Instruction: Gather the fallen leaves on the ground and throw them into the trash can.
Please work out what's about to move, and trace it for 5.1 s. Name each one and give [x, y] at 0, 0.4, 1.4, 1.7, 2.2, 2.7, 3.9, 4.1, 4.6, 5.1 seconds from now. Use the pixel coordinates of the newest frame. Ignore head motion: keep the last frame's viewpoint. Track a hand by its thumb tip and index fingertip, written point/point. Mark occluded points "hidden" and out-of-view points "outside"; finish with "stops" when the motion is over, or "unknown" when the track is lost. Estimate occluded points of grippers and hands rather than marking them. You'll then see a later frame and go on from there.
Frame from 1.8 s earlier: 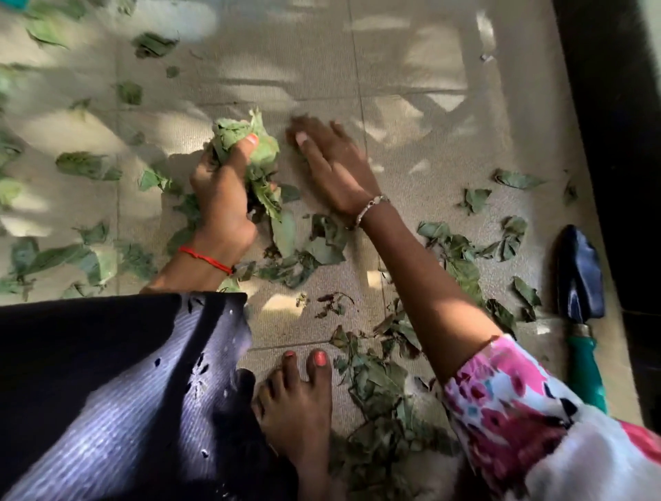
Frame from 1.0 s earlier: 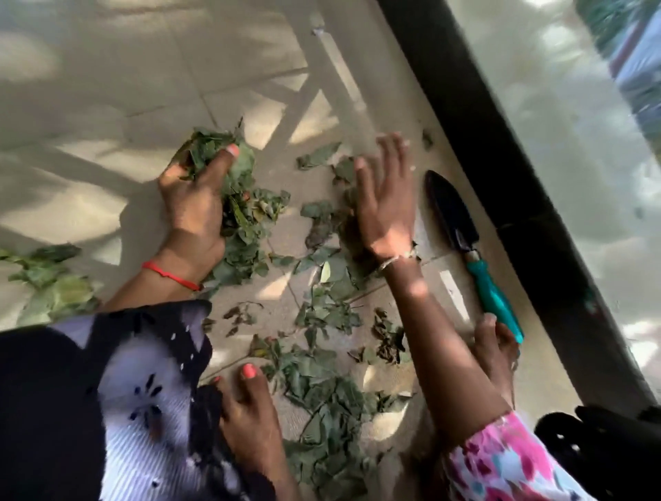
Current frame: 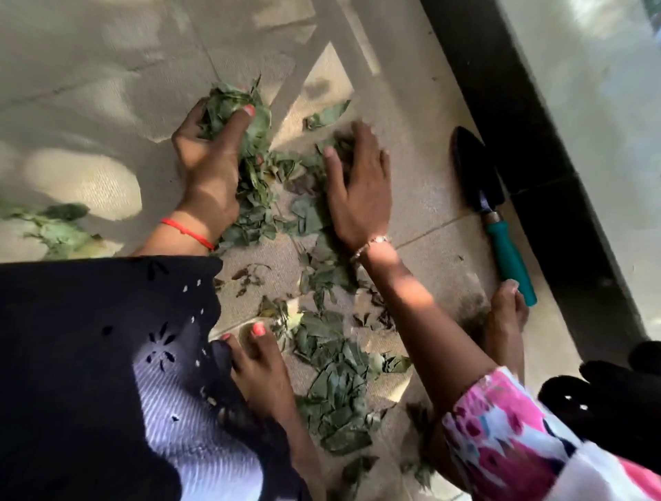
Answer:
bunch of wilted green leaves: [238, 126] [230, 123] [128, 125] [154, 128] [226, 142] [240, 137] hidden hidden [149, 150] [160, 148]
left hand: [254, 112]/[227, 103] [243, 107]/[211, 102] [267, 322]/[267, 356] [274, 313]/[271, 338] [209, 104]/[198, 83] [240, 108]/[229, 95] unknown
right hand: [329, 146]/[354, 121] [342, 228]/[390, 185] [228, 184]/[231, 158] [274, 90]/[293, 64] [269, 214]/[301, 117] [235, 173]/[249, 105] unknown

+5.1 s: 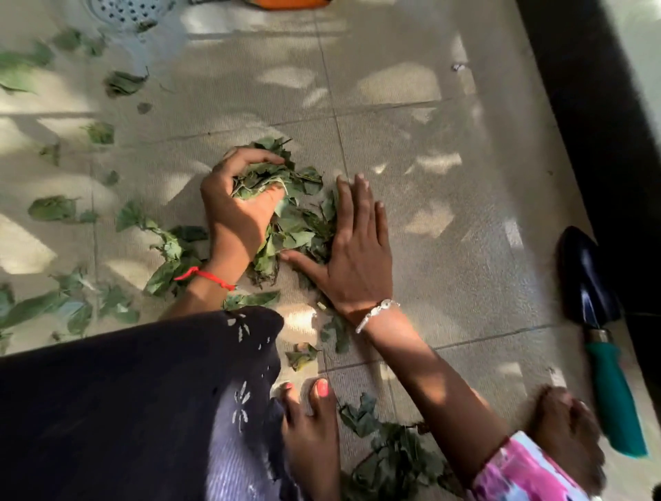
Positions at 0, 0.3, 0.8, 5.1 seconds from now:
bunch of wilted green leaves: [279, 196] [249, 165] [286, 176] hidden
left hand: [279, 179]/[277, 154] [262, 160]/[253, 135] [301, 171]/[300, 150] unknown
right hand: [281, 246]/[345, 179] [280, 230]/[330, 152] [312, 153]/[313, 139] unknown

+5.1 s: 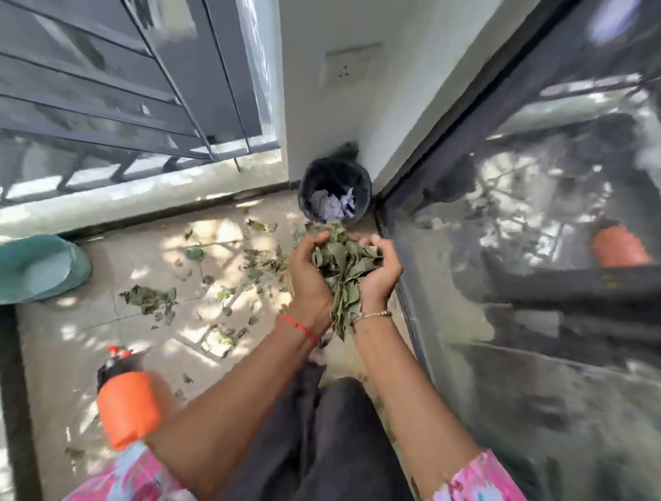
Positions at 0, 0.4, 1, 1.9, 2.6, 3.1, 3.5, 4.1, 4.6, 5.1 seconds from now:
bunch of wilted green leaves: [343, 269] [338, 187] [338, 189] hidden hidden hidden hidden hidden hidden hidden
right hand: [371, 236]/[365, 243] [351, 181]/[348, 176] [342, 167]/[337, 169] [118, 259]/[102, 250] outside outside outside outside outside outside

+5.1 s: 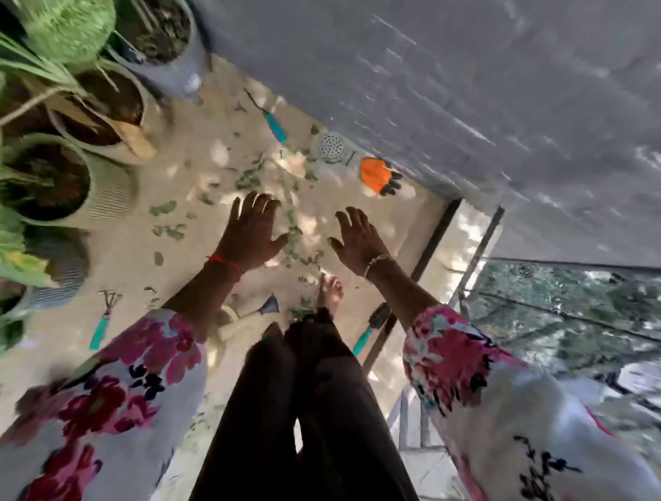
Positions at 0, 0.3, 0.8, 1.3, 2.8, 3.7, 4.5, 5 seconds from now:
small pile of green leaves: [253, 181] [253, 181] [253, 181] [253, 181] [253, 181] [253, 181] [250, 176] [245, 194]
left hand: [286, 231]/[274, 198] [290, 197]/[278, 172] [296, 170]/[285, 153] [296, 166]/[280, 148] [226, 147]/[211, 137] [217, 142]/[192, 136] [220, 153]/[219, 147] [221, 185]/[216, 177]
right hand: [332, 235]/[341, 208] [323, 187]/[329, 166] [310, 155]/[316, 139] [297, 148]/[298, 138] [238, 137]/[240, 121] [203, 122]/[196, 105] [232, 161]/[225, 158] [231, 178]/[225, 168]

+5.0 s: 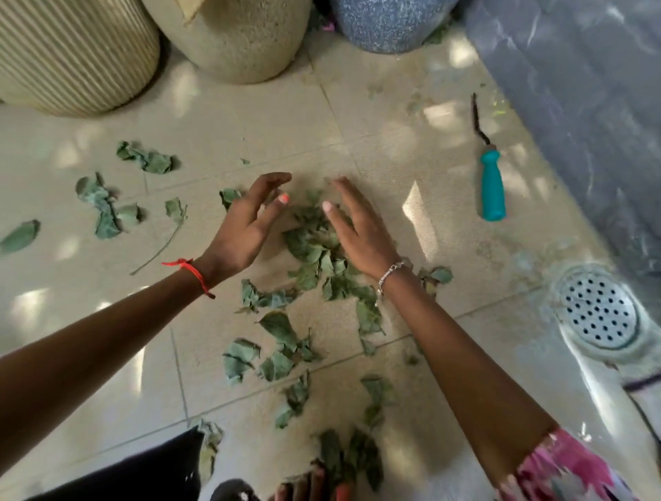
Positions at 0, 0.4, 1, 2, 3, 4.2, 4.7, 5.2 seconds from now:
small pile of green leaves: [320, 256] [307, 274] [299, 296] [272, 273] [232, 250] [171, 235] [184, 235] [187, 251]
left hand: [288, 193]/[294, 175] [277, 224]/[266, 198] [294, 252]/[303, 231] [192, 303]/[198, 265] [228, 218]/[218, 187] [132, 175]/[109, 155] [173, 164]/[171, 138] [188, 209]/[186, 172]
right hand: [323, 202]/[329, 179] [382, 231]/[396, 210] [318, 279]/[355, 232] [217, 337]/[261, 258] [235, 210]/[250, 187] [165, 192]/[210, 155] [167, 193]/[183, 159] [185, 251]/[226, 190]

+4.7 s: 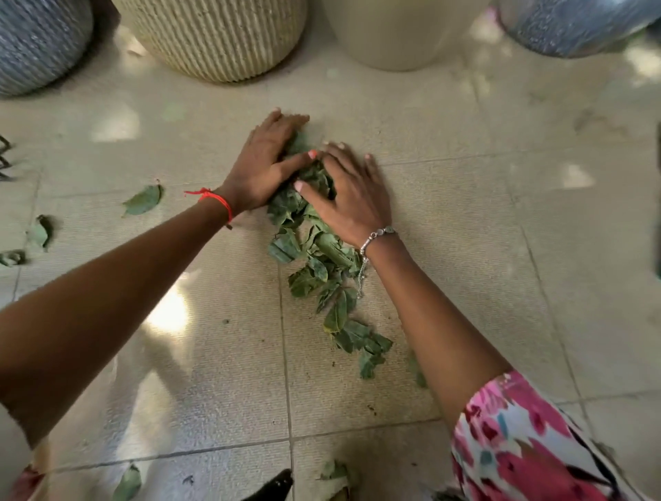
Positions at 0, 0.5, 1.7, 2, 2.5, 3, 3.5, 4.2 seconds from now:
small pile of green leaves: [315, 232] [334, 253] [340, 247] [355, 245] [356, 245] [372, 255] [361, 249] [337, 263]
left hand: [315, 151]/[306, 120] [324, 204]/[324, 161] [342, 199]/[369, 211] [337, 215]/[359, 211] [338, 234]/[362, 237] [376, 250]/[379, 235] [358, 239]/[389, 236] [338, 237]/[373, 236]
right hand: [298, 181]/[315, 145] [337, 259]/[377, 193] [311, 268]/[350, 211] [332, 273]/[348, 214] [344, 247]/[353, 230] [342, 271]/[375, 213] [348, 234]/[362, 221] [355, 250]/[348, 219]

